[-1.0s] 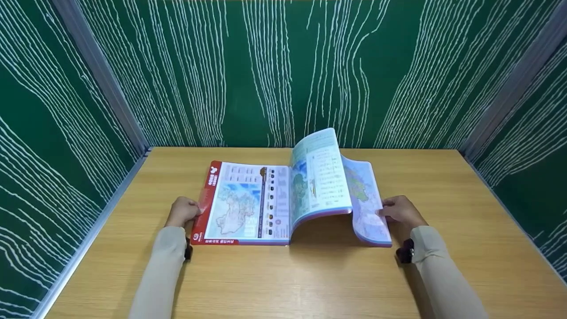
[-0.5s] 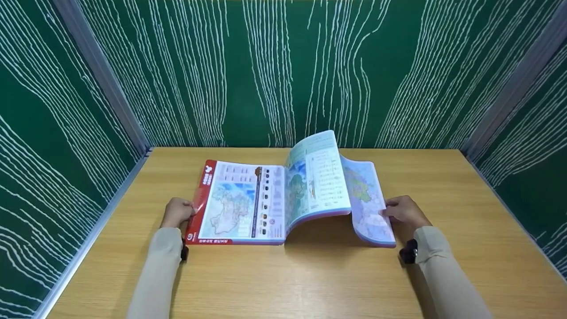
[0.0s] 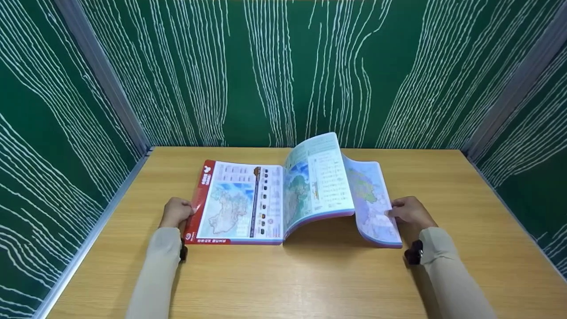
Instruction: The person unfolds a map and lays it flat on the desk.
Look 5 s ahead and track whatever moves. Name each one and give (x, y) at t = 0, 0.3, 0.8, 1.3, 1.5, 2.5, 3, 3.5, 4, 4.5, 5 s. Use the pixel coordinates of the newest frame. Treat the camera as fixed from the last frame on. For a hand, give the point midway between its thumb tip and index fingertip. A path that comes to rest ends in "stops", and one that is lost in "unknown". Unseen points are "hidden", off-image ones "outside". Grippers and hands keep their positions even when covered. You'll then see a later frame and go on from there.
left hand: (205, 209) (206, 208) (203, 208) (204, 206) (202, 206) (200, 207) (198, 207) (194, 207) stops
right hand: (398, 208) (401, 209) (408, 208) (413, 208) (413, 208) (420, 207) (426, 208) (431, 209) (435, 209) stops

